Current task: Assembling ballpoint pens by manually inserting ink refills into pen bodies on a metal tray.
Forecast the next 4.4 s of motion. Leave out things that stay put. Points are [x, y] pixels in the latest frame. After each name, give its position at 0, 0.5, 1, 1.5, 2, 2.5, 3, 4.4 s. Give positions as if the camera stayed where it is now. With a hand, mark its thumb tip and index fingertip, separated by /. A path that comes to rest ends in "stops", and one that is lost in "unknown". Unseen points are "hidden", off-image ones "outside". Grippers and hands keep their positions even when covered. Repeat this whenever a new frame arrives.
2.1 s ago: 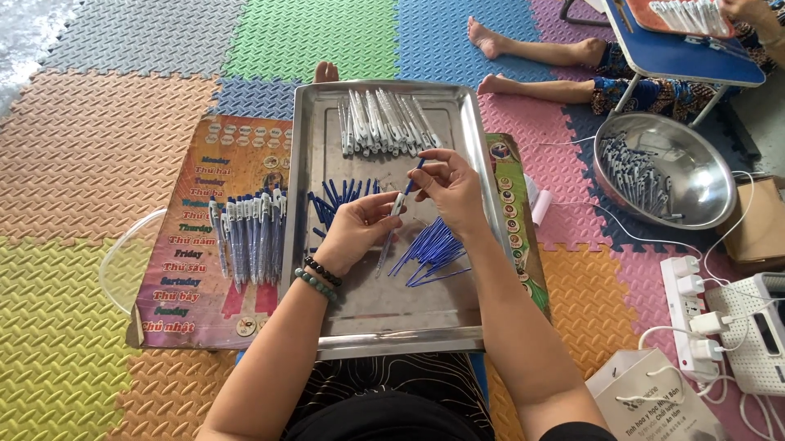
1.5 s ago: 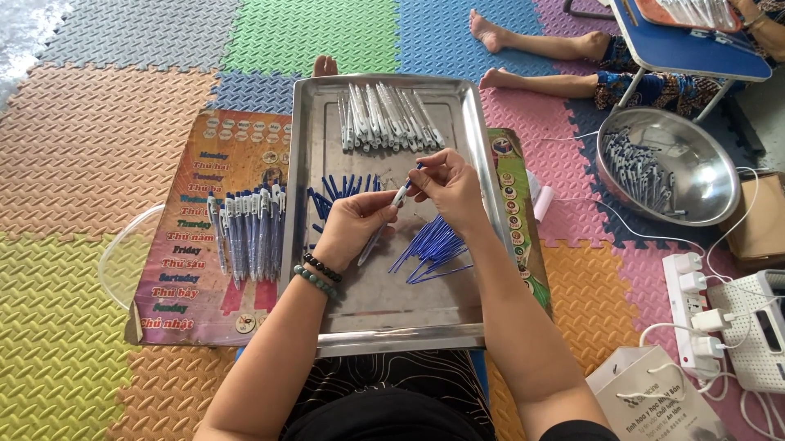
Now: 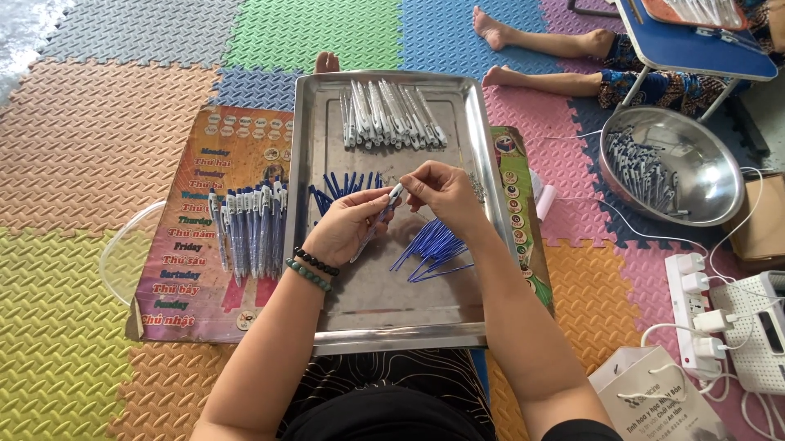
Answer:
rectangular metal tray: [391, 203] [391, 203] [391, 203] [391, 203] [407, 207] [416, 201] [412, 199] [472, 213]
bunch of assembled pens: [249, 228] [249, 228] [249, 228] [249, 228] [259, 217] [256, 205] [198, 189] [159, 214]
clear and white pen body: [383, 214] [383, 213] [241, 179] hidden hidden hidden hidden hidden
left hand: [384, 199]/[390, 187] [386, 198]/[391, 187] [252, 181]/[243, 164] [268, 209]/[228, 174] [306, 233]/[236, 184] [292, 221]/[218, 172] [221, 214]/[182, 192] [193, 228]/[164, 206]
right hand: [406, 178]/[408, 185] [405, 179]/[403, 177] [412, 173]/[413, 168] [396, 206]/[394, 207] [417, 349]/[413, 343] [450, 346]/[444, 332] [455, 346]/[445, 328] [517, 378]/[499, 362]

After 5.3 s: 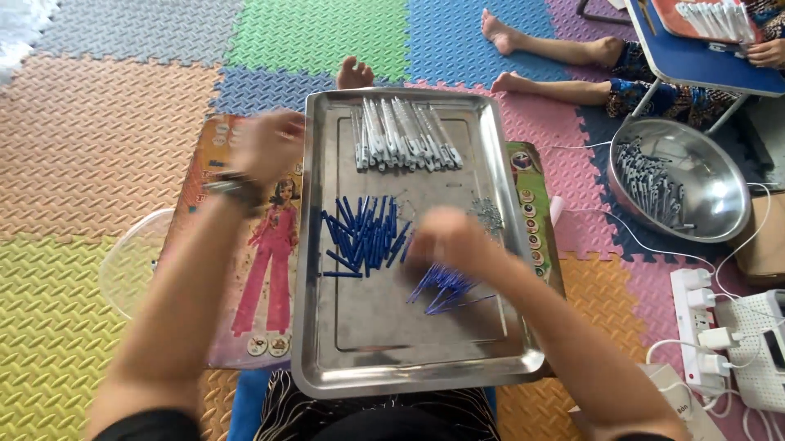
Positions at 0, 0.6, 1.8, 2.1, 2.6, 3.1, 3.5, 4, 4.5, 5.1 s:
clear and white pen body: hidden [354, 129] [408, 213] [395, 204] [383, 190] [385, 192] [387, 192] [415, 224] [413, 219] [394, 193]
thin blue ink refill: hidden hidden hidden hidden hidden hidden [416, 243] [458, 155] [429, 177] hidden
left hand: [305, 139]/[301, 115] [351, 134]/[341, 135] [414, 208]/[416, 182] [398, 192]/[402, 171] [383, 183]/[380, 153] [384, 183]/[380, 158] [388, 186]/[386, 161] [417, 229]/[424, 200] [413, 224]/[420, 196] [394, 188]/[392, 160]
right hand: [417, 247]/[423, 250] [421, 192]/[423, 194] [422, 174]/[431, 169] [418, 184]/[421, 178] [424, 263]/[420, 254] [425, 266]/[423, 258] [419, 250]/[421, 241] [472, 138]/[489, 114] [437, 159]/[438, 148] [408, 219]/[409, 212]

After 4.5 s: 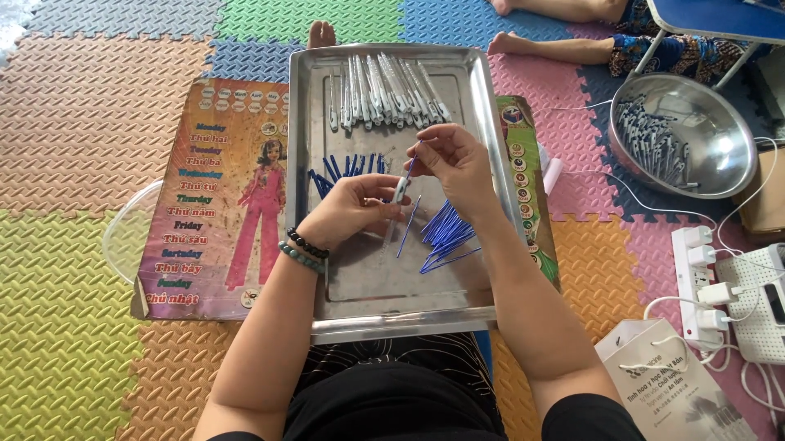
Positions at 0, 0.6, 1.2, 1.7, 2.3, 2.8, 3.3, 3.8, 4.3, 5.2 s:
clear and white pen body: [395, 208] [376, 182] [391, 199] [391, 200] [389, 202] [384, 186] [385, 184] stops
left hand: [395, 213]/[402, 185] [375, 177]/[374, 148] [392, 198]/[393, 156] [392, 197]/[392, 154] [395, 200]/[401, 176] [391, 188]/[394, 168] stops
right hand: [419, 146]/[419, 135] [391, 209]/[392, 203] [421, 141]/[425, 125] [421, 143]/[422, 124] [421, 143]/[427, 130] [417, 151]/[423, 144] [425, 148]/[425, 146] [432, 140]/[430, 133] [430, 138]/[438, 147] [418, 151]/[415, 153]

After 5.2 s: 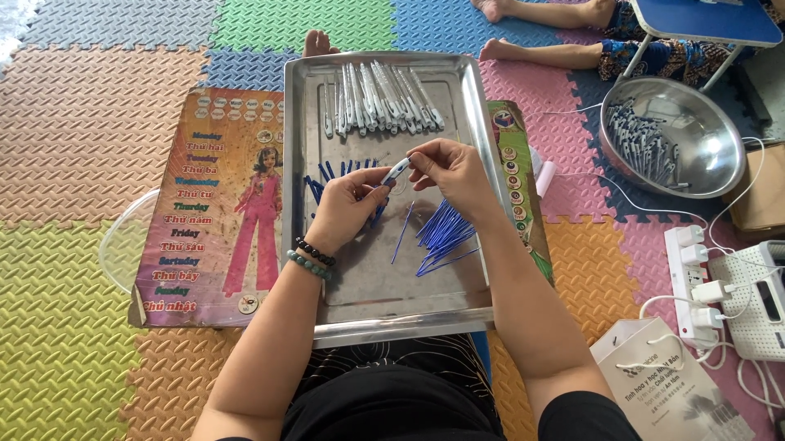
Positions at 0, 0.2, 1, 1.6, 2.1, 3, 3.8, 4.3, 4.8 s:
clear and white pen body: [384, 183] [330, 158] hidden hidden [269, 209] stops
clear and white pen body: hidden hidden hidden [298, 105] [382, 203] [367, 196] [392, 212] [391, 211] [374, 196]
thin blue ink refill: [402, 232] [402, 232] [402, 232] [402, 232] [402, 232] [411, 237] [435, 144] [401, 166] hidden
left hand: [383, 193]/[386, 171] [333, 174]/[335, 151] [316, 132]/[313, 117] [299, 111]/[291, 103] [387, 177]/[389, 170] [368, 173]/[373, 160] [396, 214]/[397, 183] [393, 211]/[393, 180] [377, 189]/[371, 159]
right hand: [413, 153]/[411, 156] [409, 176]/[410, 171] [407, 206]/[413, 203] [408, 191]/[403, 181] [421, 146]/[432, 134] [412, 243]/[409, 232] [444, 134]/[465, 104] [404, 159]/[406, 144] [380, 221]/[384, 211]

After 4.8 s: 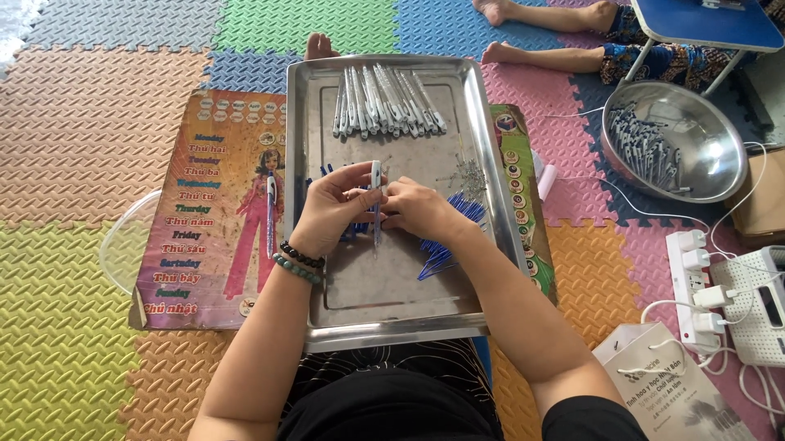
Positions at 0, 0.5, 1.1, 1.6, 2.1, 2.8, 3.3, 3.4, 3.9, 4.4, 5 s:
clear and white pen body: [377, 200] [389, 212] [388, 211] [387, 214] [386, 209] [385, 202] [387, 199] [388, 199] [387, 187] stops
left hand: [379, 193]/[374, 163] [392, 214]/[393, 187] [390, 213]/[394, 186] [391, 212]/[395, 187] [390, 209]/[395, 187] [390, 206]/[393, 184] [389, 204]/[394, 182] [390, 205]/[395, 183] [382, 206]/[390, 186] stops
right hand: [382, 225]/[386, 215] [418, 154]/[424, 136] [414, 161]/[414, 144] [418, 161]/[417, 153] [417, 163]/[422, 161] [416, 157]/[429, 163] [415, 161]/[422, 158] [415, 165]/[417, 158] [426, 153]/[425, 147] [418, 161]/[416, 160] [419, 157]/[417, 162]

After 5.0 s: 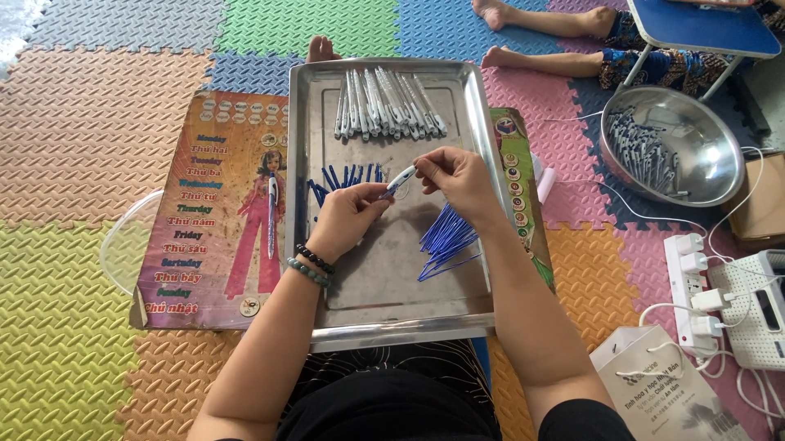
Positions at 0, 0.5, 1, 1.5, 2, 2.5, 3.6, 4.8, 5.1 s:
clear and white pen body: [388, 190] [250, 200] [259, 207] [268, 214] stops
clear and white pen body: hidden hidden hidden [338, 107] [369, 177] [399, 180] [380, 185] [370, 199] [378, 208]
left hand: [380, 205]/[386, 189] [255, 218]/[249, 208] [310, 150]/[306, 139] [331, 124]/[326, 118] [381, 167]/[386, 151] [392, 185]/[398, 176] [383, 180]/[388, 164] [365, 176]/[374, 161] [380, 185]/[389, 172]
right hand: [420, 159]/[418, 163] [442, 177]/[441, 171] [435, 171]/[434, 165] [439, 160]/[436, 153] [429, 151]/[437, 144] [410, 165]/[419, 159] [429, 203]/[420, 201] [385, 213]/[386, 204] [408, 168]/[410, 157]

